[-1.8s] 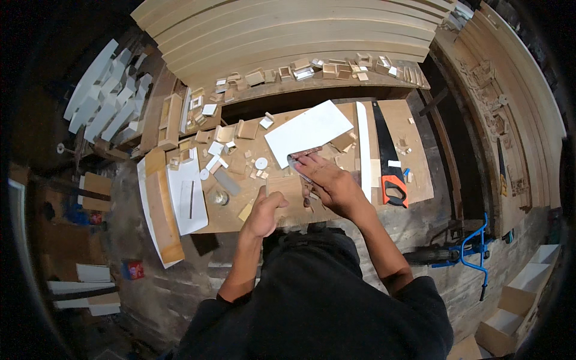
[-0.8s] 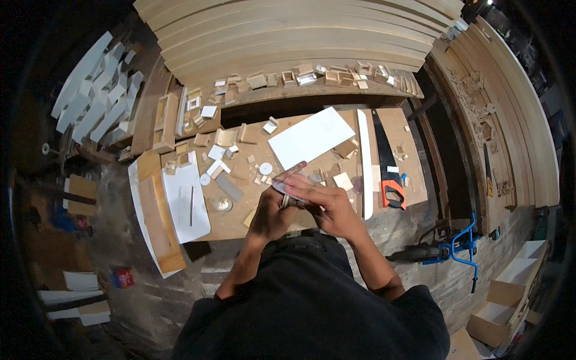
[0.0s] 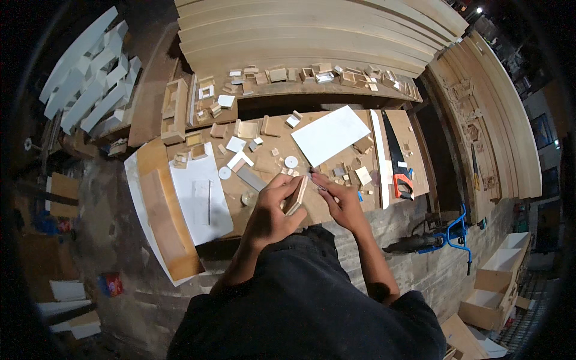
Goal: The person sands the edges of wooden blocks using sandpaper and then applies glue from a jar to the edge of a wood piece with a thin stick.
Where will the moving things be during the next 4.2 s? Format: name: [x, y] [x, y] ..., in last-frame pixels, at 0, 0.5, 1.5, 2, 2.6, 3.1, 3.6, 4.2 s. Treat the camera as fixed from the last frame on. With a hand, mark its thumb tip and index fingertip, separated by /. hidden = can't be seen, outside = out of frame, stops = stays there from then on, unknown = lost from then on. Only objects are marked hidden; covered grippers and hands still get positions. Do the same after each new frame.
curled sandpaper sheet: [317, 178] [265, 186] [276, 174] [306, 167] [270, 182] [266, 202] [306, 198] [353, 167]
square plywood block: [296, 195] [268, 208] [260, 189] [260, 202] [256, 218] [271, 220] [305, 216] [349, 187]
left hand: [299, 207]/[303, 180] [280, 206]/[273, 162] [250, 205]/[252, 152] [238, 192]/[276, 175] [262, 232]/[270, 207] [282, 223]/[281, 188] [316, 212]/[315, 196] [359, 189]/[361, 176]
right hand: [324, 192]/[315, 177] [282, 210]/[267, 197] [285, 212]/[270, 196] [310, 192]/[300, 175] [281, 211]/[265, 195] [282, 232]/[267, 216] [322, 217]/[309, 201] [364, 183]/[356, 170]

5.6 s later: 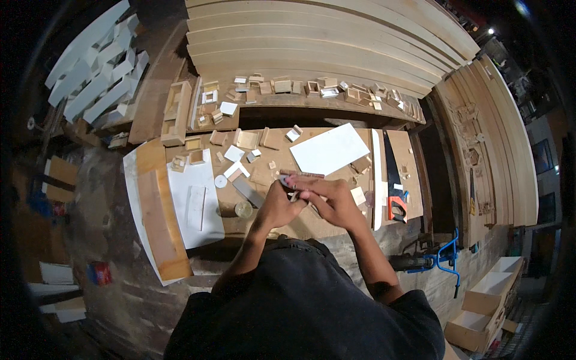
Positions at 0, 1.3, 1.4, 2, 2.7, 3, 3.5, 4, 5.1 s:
curled sandpaper sheet: [297, 178] [327, 165] [313, 168] [302, 175] [273, 197] [272, 196] [268, 193] [260, 227] [239, 218]
square plywood block: [292, 195] [293, 186] [288, 184] [269, 182] [279, 183] [275, 183] [257, 213] [242, 215] [222, 235]
left hand: [304, 198]/[307, 187] [268, 163]/[304, 159] [261, 162]/[302, 154] [229, 171]/[271, 157] [249, 178]/[282, 168] [253, 183]/[278, 173] [242, 201]/[256, 183] [249, 218]/[239, 195] [218, 221]/[222, 217]
right hand: [304, 195]/[295, 184] [320, 189]/[317, 172] [310, 195]/[306, 179] [301, 197]/[295, 181] [282, 216]/[269, 206] [283, 214]/[272, 205] [275, 216]/[266, 205] [261, 221]/[252, 220] [253, 249]/[237, 230]

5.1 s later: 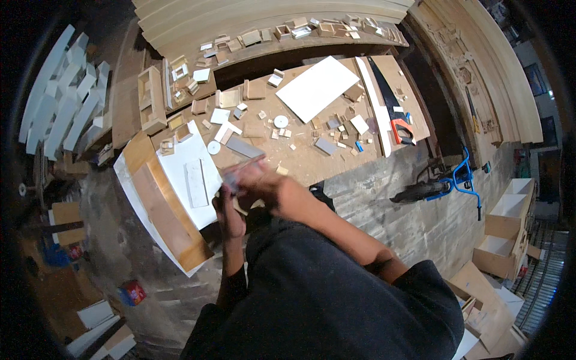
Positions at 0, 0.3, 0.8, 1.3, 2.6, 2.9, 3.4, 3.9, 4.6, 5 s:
curled sandpaper sheet: [239, 172] [251, 162] [269, 215] [336, 177] [388, 138] [387, 118] [366, 113] [361, 102] [323, 86] [304, 111]
square plywood block: [229, 200] [239, 200] [236, 198] [297, 179] hidden hidden hidden hidden [304, 159] [304, 159]
rectangular plywood block with yellow and grey faces: [325, 146] [325, 146] [325, 146] [325, 146] [352, 131] [361, 138] [342, 143] [324, 120] [301, 113] [288, 98]
left hand: [220, 185]/[223, 180] [225, 195]/[228, 192] [221, 193]/[231, 195] [290, 175]/[288, 182] [362, 133]/[350, 125] [380, 135]/[366, 115] [348, 129]/[345, 127] [333, 118]/[324, 112] [296, 101]/[308, 97] [282, 97]/[283, 83]
right hand: [264, 202]/[240, 185] [268, 177]/[260, 168] [272, 210]/[267, 210] [339, 174]/[334, 177] [394, 150]/[390, 142] [398, 141]/[395, 121] [383, 132]/[377, 112] [372, 117]/[364, 106] [344, 106]/[335, 91] [329, 125]/[317, 103]

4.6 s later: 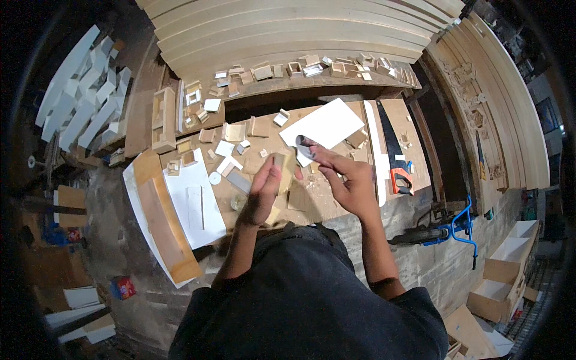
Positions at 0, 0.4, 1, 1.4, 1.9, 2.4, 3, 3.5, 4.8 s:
curled sandpaper sheet: [306, 148] [284, 172] [306, 151] [283, 191] [276, 182] [272, 194] [247, 182] [282, 172] [278, 211]
rectangular plywood block with yellow and grey faces: [284, 171] [274, 154] [264, 162] [256, 173] [213, 200] [202, 208] [202, 205] [228, 211] [233, 227]
left hand: [276, 163]/[292, 156] [266, 156]/[272, 138] [258, 164]/[247, 141] [259, 182]/[234, 158] [229, 214]/[195, 179] [219, 208]/[189, 194] [196, 201]/[205, 185] [238, 206]/[227, 192] [256, 221]/[233, 201]
right hand: [324, 169]/[316, 154] [308, 186]/[295, 167] [323, 172]/[309, 153] [304, 198]/[287, 188] [282, 196]/[274, 186] [277, 214]/[268, 196] [257, 206]/[248, 187] [288, 196]/[284, 180] [285, 227]/[283, 210]

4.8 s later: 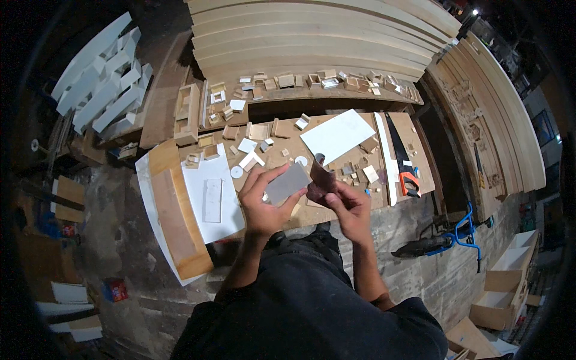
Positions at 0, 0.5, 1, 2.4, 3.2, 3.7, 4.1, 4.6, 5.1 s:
curled sandpaper sheet: [320, 182] [318, 181] [318, 185] [360, 136] [378, 127] [369, 116] [355, 126] [365, 114] [343, 134]
rectangular plywood block with yellow and grey faces: [287, 184] [289, 190] [285, 183] [355, 160] [358, 138] [365, 148] [358, 155] [332, 141] [337, 150]
left hand: [300, 188]/[283, 165] [302, 190]/[283, 175] [301, 191]/[283, 165] [360, 167]/[354, 154] [366, 142]/[357, 134] [371, 137]/[363, 151] [363, 135]/[361, 147] [322, 124]/[338, 130] [325, 128]/[348, 122]
right hand: [327, 196]/[324, 181] [323, 196]/[321, 181] [332, 201]/[328, 188] [375, 160]/[366, 144] [388, 144]/[380, 130] [383, 134]/[375, 119] [374, 138]/[363, 125] [377, 128]/[369, 116] [363, 153]/[351, 133]

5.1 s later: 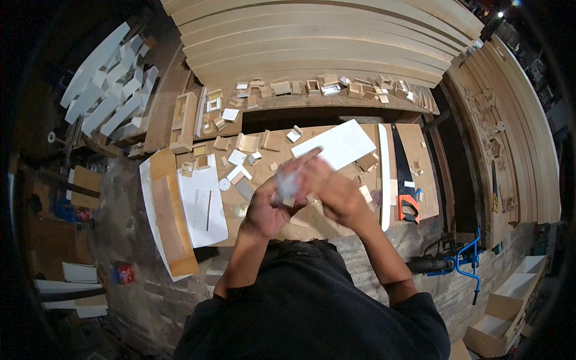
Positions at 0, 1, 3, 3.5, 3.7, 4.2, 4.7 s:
curled sandpaper sheet: [293, 176] [270, 181] [233, 207] [244, 219] [283, 203] [316, 210] [340, 210]
rectangular plywood block with yellow and grey faces: [284, 194] [273, 210] [228, 215] [237, 210] [250, 216] [286, 230] [319, 228]
left hand: [272, 169]/[303, 161] [251, 178]/[277, 175] [207, 197]/[236, 192] [215, 202]/[242, 194] [225, 208]/[247, 197] [296, 244]/[271, 219] [324, 237]/[321, 219]
right hand: [320, 196]/[299, 178] [286, 200]/[270, 185] [255, 228]/[234, 212] [269, 233]/[257, 219] [290, 227]/[282, 213] [318, 232]/[315, 215] [347, 221]/[345, 207]

